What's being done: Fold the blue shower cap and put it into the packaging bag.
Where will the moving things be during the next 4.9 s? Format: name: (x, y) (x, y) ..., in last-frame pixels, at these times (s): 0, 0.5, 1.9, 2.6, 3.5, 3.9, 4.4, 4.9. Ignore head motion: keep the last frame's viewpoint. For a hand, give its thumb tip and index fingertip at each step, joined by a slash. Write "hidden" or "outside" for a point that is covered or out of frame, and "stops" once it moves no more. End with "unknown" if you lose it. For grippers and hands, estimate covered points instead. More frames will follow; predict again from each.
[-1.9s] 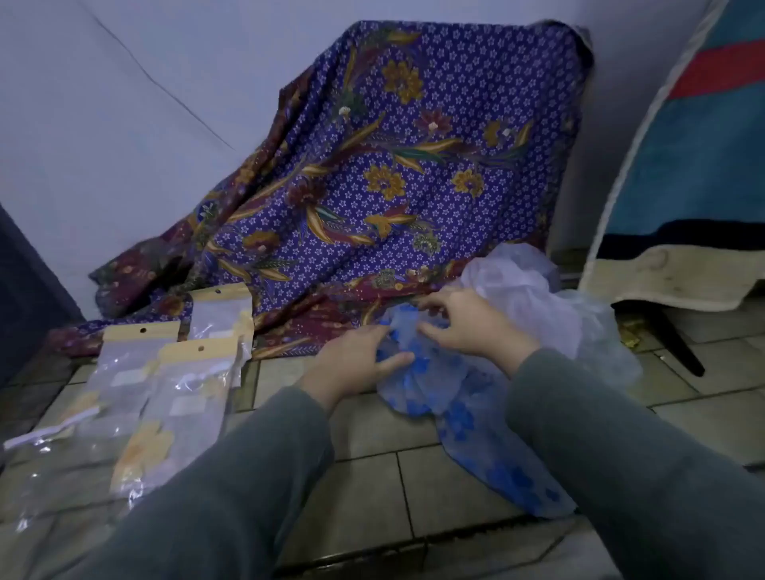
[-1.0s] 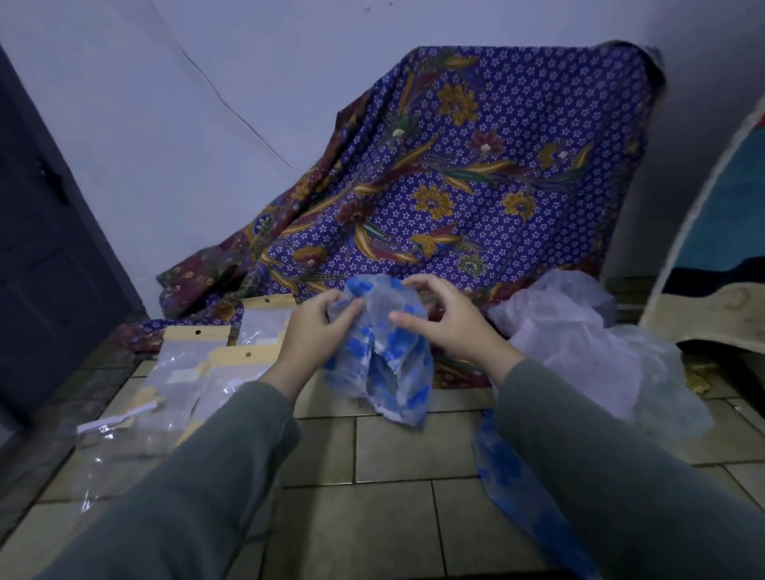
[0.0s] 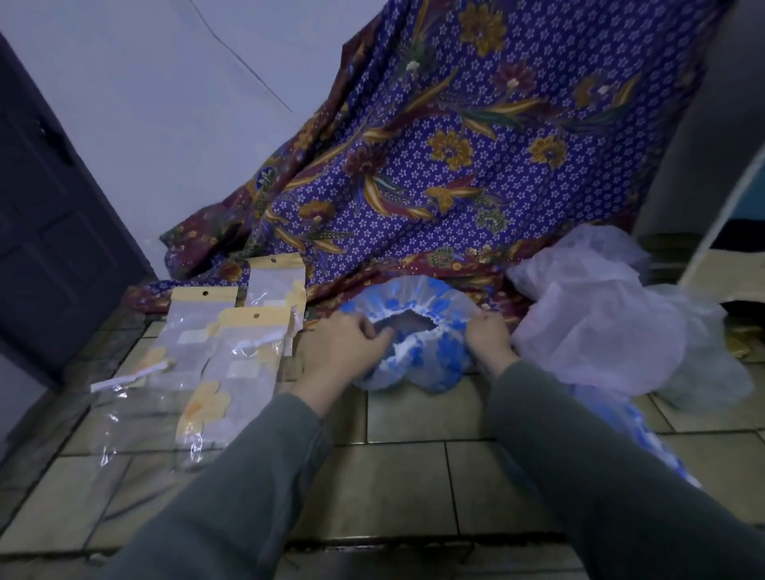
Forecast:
blue floral shower cap: (409, 331) (405, 343) (393, 325) (389, 341) (386, 409) (389, 411) (383, 383) (391, 382)
left hand: (385, 326)/(365, 339) (378, 336)/(380, 339) (387, 360)/(374, 360) (348, 342)/(348, 343) (343, 355)/(349, 333) (352, 336)/(364, 324) (325, 316)/(327, 341) (374, 314)/(367, 295)
right hand: (473, 319)/(471, 321) (462, 337)/(471, 328) (423, 378)/(410, 356) (413, 367)/(406, 367) (407, 317)/(414, 307) (429, 324)/(433, 337) (444, 314)/(440, 317) (421, 303)/(415, 308)

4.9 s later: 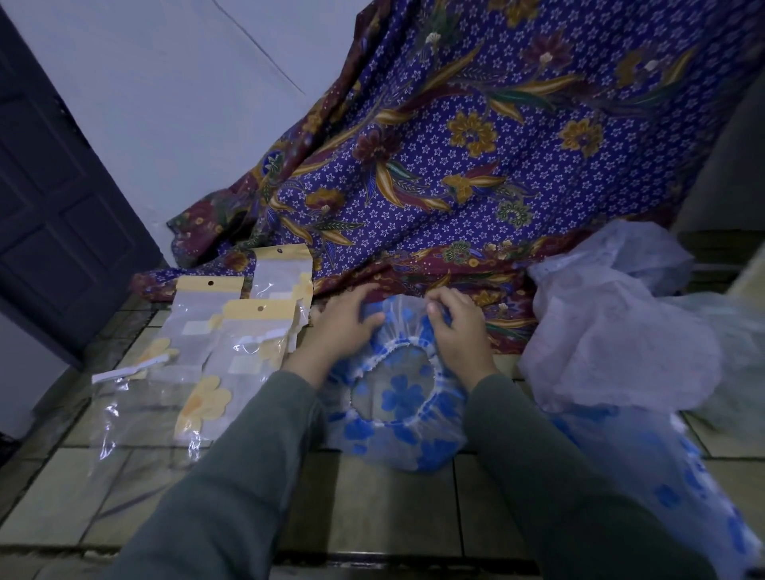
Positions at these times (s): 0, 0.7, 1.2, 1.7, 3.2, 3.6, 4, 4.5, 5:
blue floral shower cap: (398, 385) (388, 383) (409, 394) (403, 380) (401, 362) (390, 375) (398, 373) (402, 366) (406, 372)
left hand: (382, 312)/(376, 290) (405, 399)/(376, 352) (352, 349)/(356, 322) (388, 382)/(347, 340) (378, 420)/(369, 393) (346, 357)/(336, 354) (342, 363)/(343, 355) (363, 353)/(364, 337) (397, 377)/(386, 339)
right hand: (433, 303)/(426, 308) (408, 386)/(426, 352) (404, 360)/(412, 316) (391, 365)/(397, 329) (420, 382)/(424, 394) (443, 357)/(449, 366) (442, 334)/(452, 335) (430, 327)/(444, 335) (387, 345)/(386, 337)

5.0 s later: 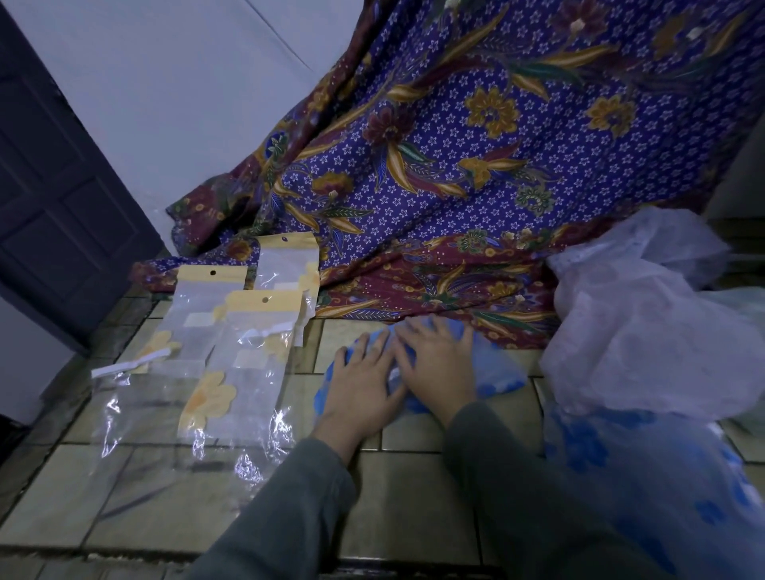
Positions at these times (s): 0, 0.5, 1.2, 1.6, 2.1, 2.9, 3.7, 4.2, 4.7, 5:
blue floral shower cap: (418, 367) (416, 379) (412, 377) (414, 381) (409, 358) (408, 366) (409, 363) (405, 360) (396, 356) (398, 358)
left hand: (409, 373)/(397, 333) (402, 378)/(389, 340) (370, 369)/(363, 355) (417, 405)/(395, 355) (419, 401)/(368, 355) (416, 467)/(417, 431) (425, 434)/(406, 426) (407, 411)/(405, 416) (409, 415)/(412, 410) (413, 433)/(409, 411)
right hand: (399, 340)/(397, 331) (432, 355)/(439, 326) (415, 333)/(420, 306) (415, 363)/(416, 330) (432, 407)/(424, 380) (433, 456)/(428, 442) (434, 421)/(433, 421) (437, 408)/(446, 423) (432, 415)/(430, 416) (417, 433)/(426, 413)

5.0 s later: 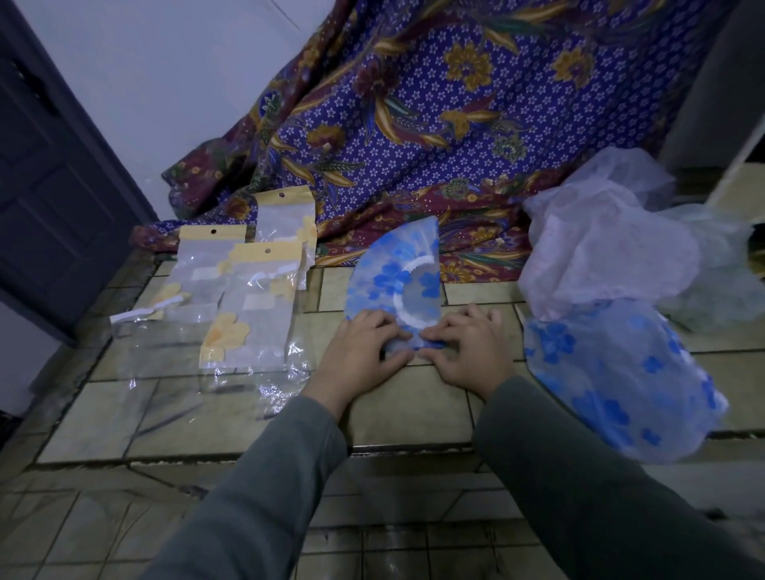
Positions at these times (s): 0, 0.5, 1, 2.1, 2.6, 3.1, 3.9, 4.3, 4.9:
blue floral shower cap: (396, 287) (395, 284) (395, 282) (401, 293) (401, 291) (403, 289) (408, 295) (414, 295) (419, 295)
left hand: (412, 348)/(407, 335) (404, 332)/(400, 337) (391, 326)/(388, 329) (394, 342)/(393, 342) (394, 326)/(390, 330) (403, 344)/(391, 327) (394, 328)/(391, 338) (394, 317)/(378, 325) (396, 327)/(408, 327)
right hand: (415, 349)/(422, 335) (423, 320)/(429, 326) (425, 311)/(435, 318) (435, 332)/(439, 338) (435, 312)/(433, 311) (432, 333)/(429, 326) (438, 315)/(436, 320) (439, 309)/(440, 311) (439, 326)/(440, 329)

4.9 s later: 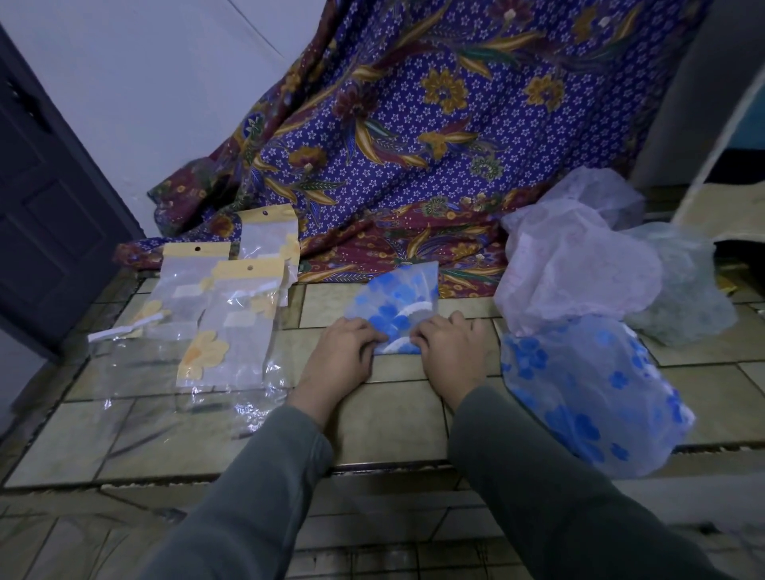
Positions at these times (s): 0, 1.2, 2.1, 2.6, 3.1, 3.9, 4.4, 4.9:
blue floral shower cap: (398, 311) (398, 320) (401, 319) (402, 322) (405, 323) stops
left hand: (374, 344)/(387, 343) (385, 340)/(379, 345) (394, 359)/(383, 351) (391, 351)/(384, 356) (388, 334)/(378, 334) (397, 355)/(382, 344) (396, 347)/(385, 351) (390, 332)/(375, 329)
right hand: (418, 342)/(418, 345) (423, 334)/(427, 340) (420, 353)/(421, 340) (427, 341)/(424, 337) (429, 329)/(430, 328) (423, 341)/(420, 327) (428, 344)/(427, 344) (427, 325)/(432, 322)

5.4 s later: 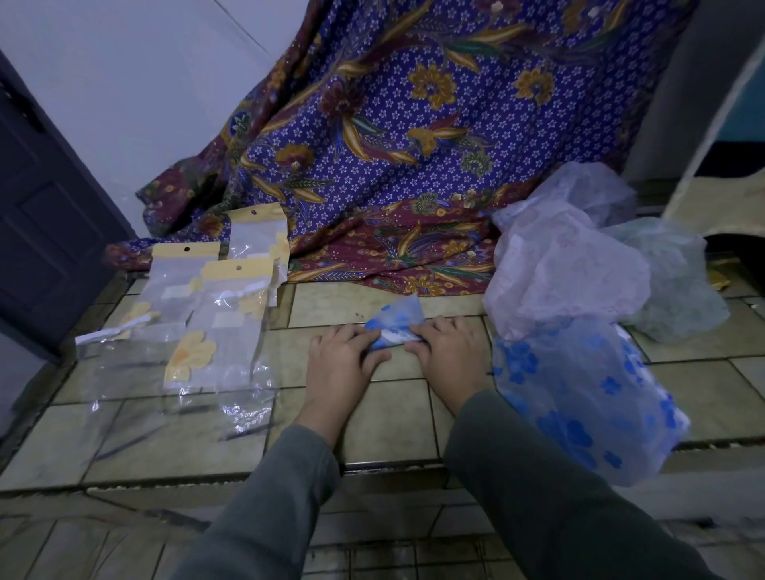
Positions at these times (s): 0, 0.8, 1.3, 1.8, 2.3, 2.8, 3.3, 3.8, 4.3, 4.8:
blue floral shower cap: (394, 324) (396, 324) (396, 330) (400, 327) (399, 333) (397, 330) (395, 329) (366, 319) (374, 314) (406, 292)
clear plastic packaging bag: (241, 361) (241, 361) (241, 361) (241, 361) (241, 361) (241, 361) (241, 361) (241, 361) (243, 359) (342, 288)
left hand: (387, 350)/(378, 338) (376, 323)/(374, 323) (372, 320)/(369, 316) (385, 336)/(382, 331) (384, 338)/(380, 336) (382, 321)/(379, 318) (377, 325)/(377, 328) (294, 342)/(271, 314) (256, 359)/(246, 323) (327, 313)/(332, 279)
right hand: (410, 347)/(414, 334) (416, 325)/(409, 326) (411, 321)/(419, 322) (405, 333)/(414, 325) (407, 326)/(417, 328) (404, 316)/(413, 315) (389, 335)/(398, 323) (381, 332)/(397, 328) (384, 330)/(396, 335) (415, 314)/(425, 327)

